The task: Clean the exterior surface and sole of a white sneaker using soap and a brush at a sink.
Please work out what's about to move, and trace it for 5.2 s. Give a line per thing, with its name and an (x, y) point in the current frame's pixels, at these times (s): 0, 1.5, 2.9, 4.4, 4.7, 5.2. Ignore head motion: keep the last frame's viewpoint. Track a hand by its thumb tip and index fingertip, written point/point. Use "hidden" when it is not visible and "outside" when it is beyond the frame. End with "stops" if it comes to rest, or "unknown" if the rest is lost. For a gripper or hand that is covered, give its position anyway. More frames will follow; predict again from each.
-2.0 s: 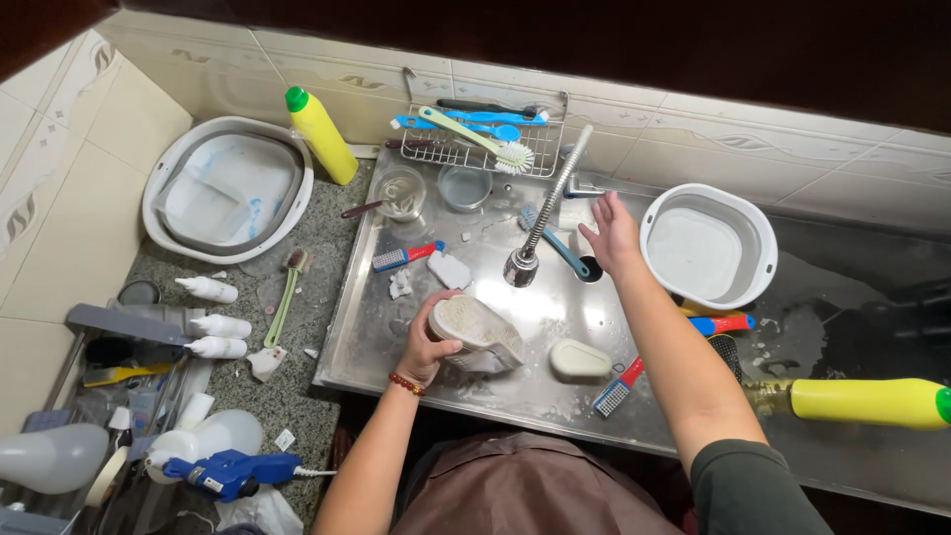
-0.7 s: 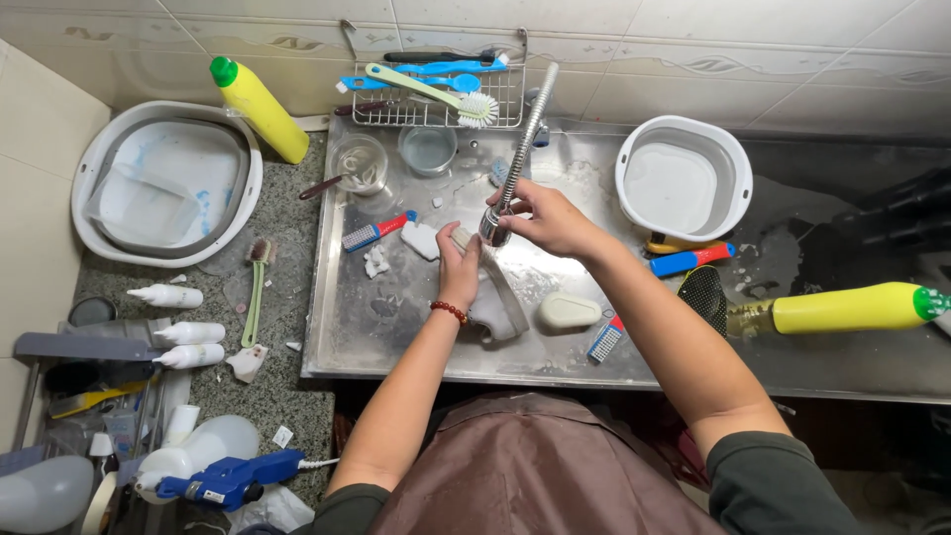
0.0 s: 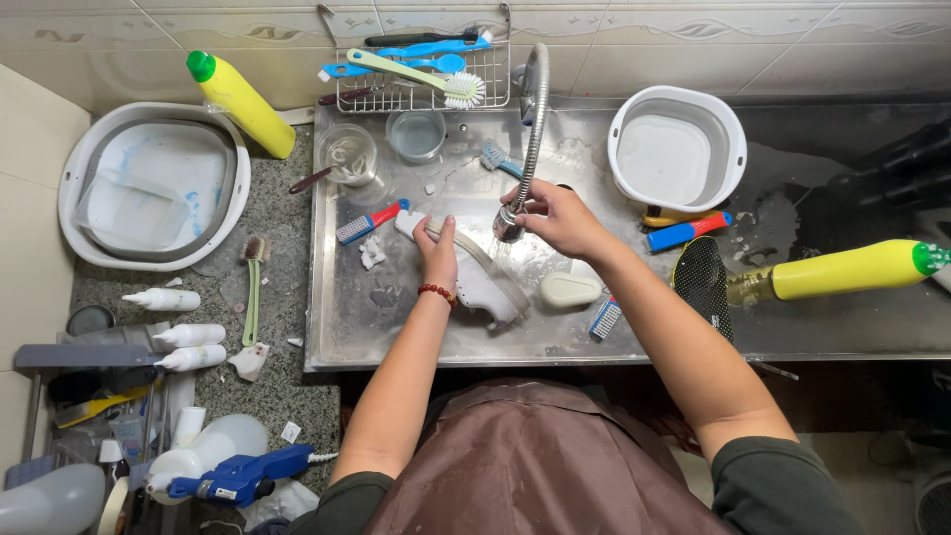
white sneaker: (475, 278) (481, 259) (459, 264) (461, 261) (463, 265) (497, 272)
cream oval scrub brush: (569, 290) (569, 290) (569, 290) (569, 290) (569, 290) (576, 265)
flexible metal faucet spout: (525, 184) (507, 161) (518, 168) (506, 183) stops
chrome faucet lever: (528, 113) (528, 113) (528, 113) (535, 99) (550, 111) (550, 111)
left hand: (450, 219)/(431, 216) (425, 223)/(443, 214) (430, 308)/(427, 287) (446, 309)/(444, 275) (455, 312)/(439, 264) (490, 306)/(480, 273)
right hand: (518, 219)/(508, 199) (496, 216)/(500, 189) (508, 219)/(508, 192) (528, 152)/(519, 104) (541, 191)/(546, 151) (557, 284)/(579, 246)

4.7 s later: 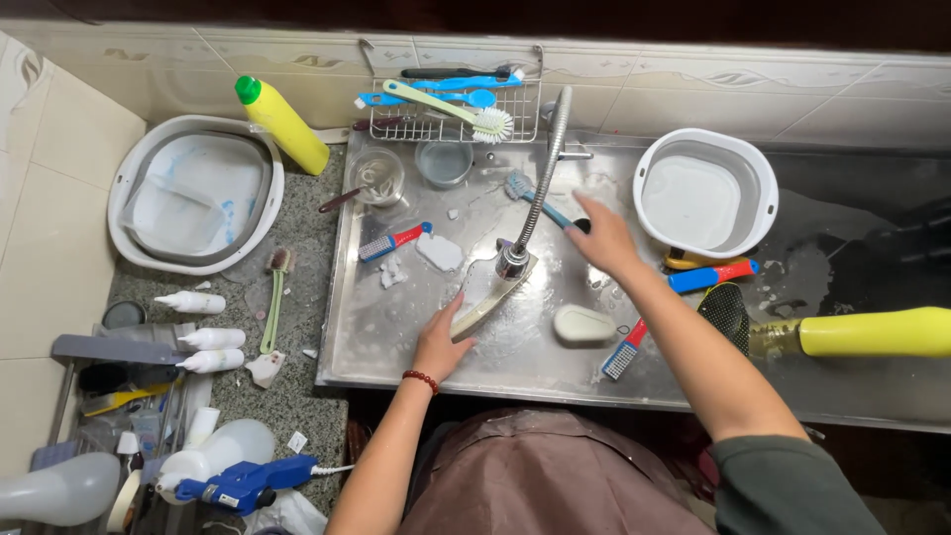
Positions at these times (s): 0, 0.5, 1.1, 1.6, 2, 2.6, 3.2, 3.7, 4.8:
white sneaker: (484, 296) (518, 308) (512, 312) (515, 309) (530, 304) (523, 310) (514, 318) (519, 322) (509, 326)
cream oval scrub brush: (584, 324) (597, 308) (551, 306) (538, 317) (514, 324) (522, 325) (528, 335) (581, 300) (560, 304)
left hand: (473, 342)/(461, 293) (508, 341)/(501, 306) (509, 332)/(508, 305) (512, 340)/(514, 318) (503, 343)/(507, 314) (497, 354)/(499, 327) (491, 365)/(494, 339) (484, 366)/(488, 341) (481, 369)/(489, 339)
right hand: (568, 230)/(576, 191) (577, 324)/(603, 287) (540, 332)/(547, 292) (526, 334)/(540, 295) (521, 335)/(535, 296) (520, 339)/(529, 298) (524, 345)/(533, 307) (552, 310)/(574, 282) (539, 315)/(557, 285)

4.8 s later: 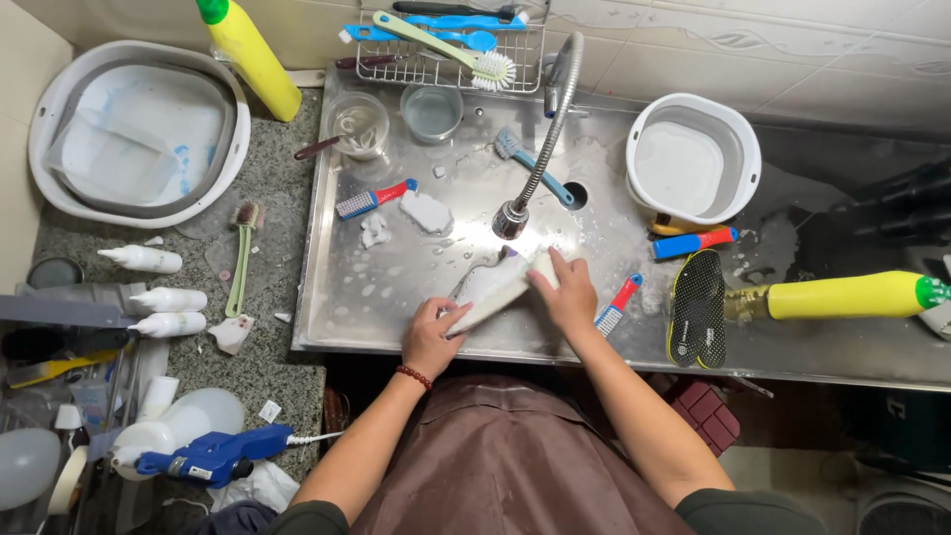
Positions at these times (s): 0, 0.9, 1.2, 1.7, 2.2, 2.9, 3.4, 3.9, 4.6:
white sneaker: (492, 291) (471, 290) (472, 284) (474, 286) (465, 285) (481, 284) (517, 280) (541, 262) (539, 254)
cream oval scrub brush: (545, 269) (496, 292) (478, 303) (519, 266) (489, 279) (533, 273) (536, 289) (580, 266) (578, 248)
left hand: (463, 336)/(471, 306) (450, 332)/(447, 302) (448, 332)/(442, 300) (450, 330)/(443, 300) (450, 330)/(443, 298) (477, 318)/(460, 292) (511, 280)/(531, 264) (521, 257)/(545, 249) (518, 250)/(540, 238)
right hand: (522, 280)/(541, 249) (498, 314)/(487, 280) (482, 321)/(472, 290) (507, 298)/(499, 267) (487, 300)/(477, 267) (526, 291)/(527, 252) (525, 311)/(536, 260) (560, 275)/(582, 235) (560, 252)/(583, 219)

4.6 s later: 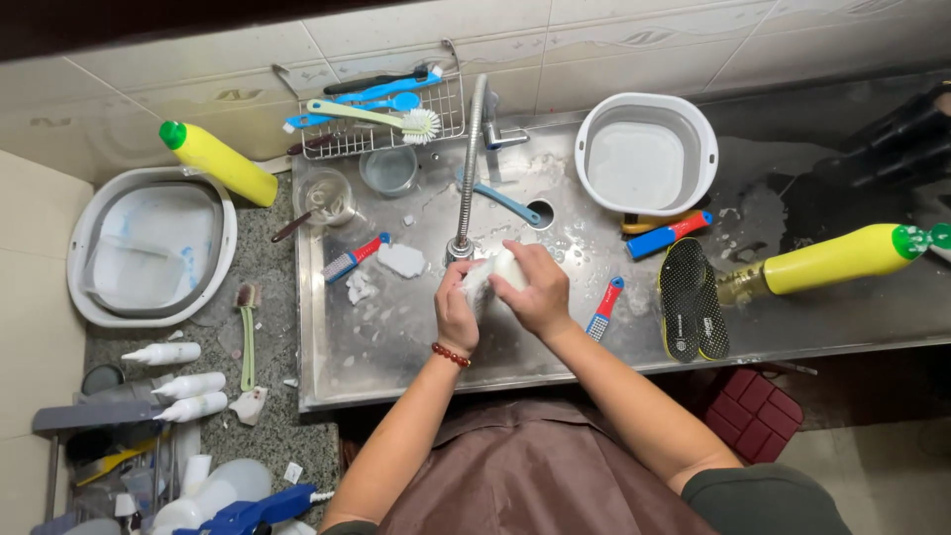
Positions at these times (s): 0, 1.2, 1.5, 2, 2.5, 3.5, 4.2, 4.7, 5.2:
white sneaker: (480, 282) (463, 315) (461, 318) (455, 319) (518, 300) (499, 334) (496, 315) (486, 320) (480, 338)
cream oval scrub brush: (508, 270) (480, 318) (496, 315) (487, 316) (536, 282) (481, 300) (517, 279) (495, 273) (473, 311)
left hand: (458, 282)/(481, 267) (449, 319)/(469, 306) (432, 333)/(456, 316) (425, 337)/(445, 322) (535, 330)/(520, 284) (496, 302)/(490, 289) (501, 308)/(491, 290) (479, 317)/(473, 297) (462, 327)/(461, 304)
right hand: (493, 277)/(507, 243) (472, 334)/(470, 290) (487, 325)/(487, 287) (479, 326)/(480, 289) (543, 273)/(537, 250) (472, 321)/(465, 275) (503, 294)/(505, 255) (490, 287)/(497, 242) (460, 338)/(464, 285)

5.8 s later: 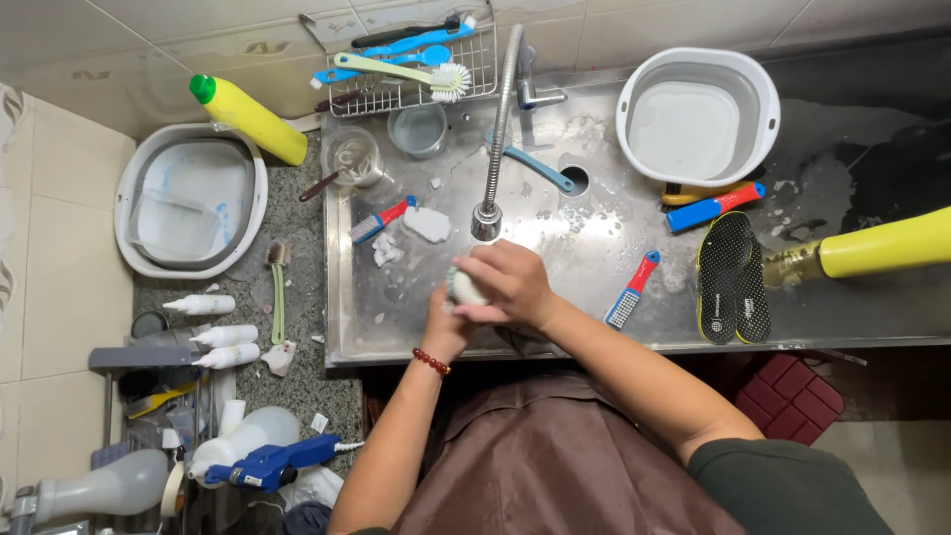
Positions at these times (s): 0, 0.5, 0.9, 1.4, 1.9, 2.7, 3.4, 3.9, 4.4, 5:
white sneaker: (498, 315) (501, 312) (497, 315) (497, 305) (488, 321) (490, 321) (485, 320) (481, 311) (485, 323) (471, 312)
cream oval scrub brush: (470, 285) (505, 266) (510, 287) (527, 282) (487, 285) (505, 288) (490, 280) (507, 289) (459, 287) (481, 284)
left hand: (482, 299)/(481, 284) (492, 316)/(483, 290) (481, 318)/(476, 296) (476, 303)/(471, 291) (481, 319)/(473, 308) (471, 317)/(463, 309) (475, 315)/(465, 306) (479, 317)/(465, 302) (484, 315)/(468, 304) (477, 311)/(465, 298)
right hand: (456, 307)/(458, 260) (499, 276)/(498, 246) (503, 300)/(500, 269) (519, 294)/(521, 264) (478, 295)/(479, 265) (500, 295)/(498, 269) (482, 294)/(480, 265) (491, 306)/(493, 272) (458, 302)/(461, 263) (475, 309)/(475, 277)

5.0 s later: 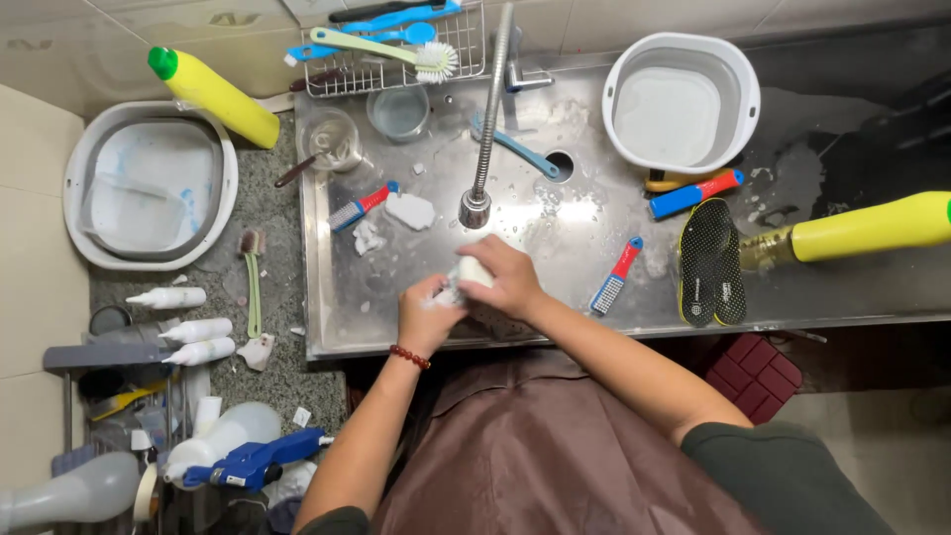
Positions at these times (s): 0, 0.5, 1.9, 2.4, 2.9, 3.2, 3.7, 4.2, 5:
white sneaker: (464, 302) (470, 302) (444, 276) (437, 285) (428, 285) (434, 276) (437, 278) (476, 282) (456, 291)
cream oval scrub brush: (474, 273) (505, 283) (469, 267) (461, 278) (452, 276) (457, 283) (459, 291) (430, 278) (508, 277)
left hand: (469, 300)/(457, 288) (450, 288)/(442, 288) (423, 270)/(443, 254) (428, 275)/(445, 265) (426, 272)/(444, 263) (428, 268)/(443, 256) (415, 269)/(436, 259) (411, 277)/(430, 265) (424, 284)/(424, 278)
right hand: (469, 299)/(468, 266) (491, 294)/(496, 260) (454, 282)/(473, 238) (446, 296)/(460, 253) (438, 293)/(451, 249) (443, 304)/(453, 255) (444, 314)/(450, 268) (415, 295)/(429, 249) (492, 286)/(508, 257)

